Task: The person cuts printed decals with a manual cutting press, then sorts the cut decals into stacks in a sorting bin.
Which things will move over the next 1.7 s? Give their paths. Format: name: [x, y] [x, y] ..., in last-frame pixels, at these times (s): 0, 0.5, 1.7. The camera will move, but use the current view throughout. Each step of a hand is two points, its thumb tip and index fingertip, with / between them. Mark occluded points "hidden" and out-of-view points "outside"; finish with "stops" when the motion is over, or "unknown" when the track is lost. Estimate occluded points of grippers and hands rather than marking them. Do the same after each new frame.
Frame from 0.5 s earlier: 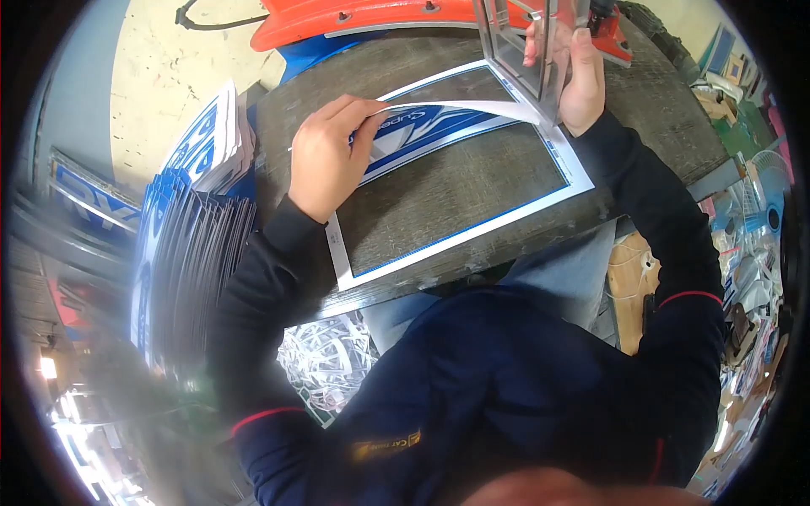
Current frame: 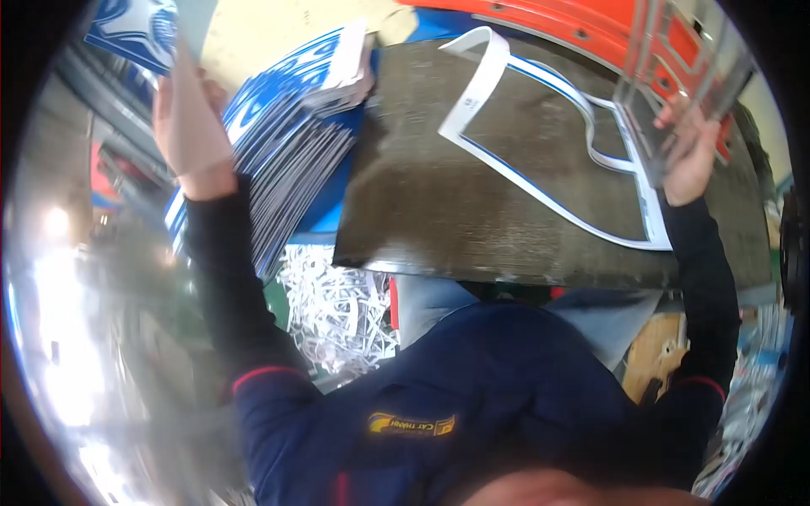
metal cutting die frame: [677, 82] [678, 57] [637, 54]
blue and white printed decal: [162, 63] [249, 96] [220, 150]
left hand: [184, 71]/[193, 62] [249, 120]/[234, 85] unknown
right hand: [713, 124]/[670, 95] [716, 127]/[673, 94] [662, 116]/[651, 101]

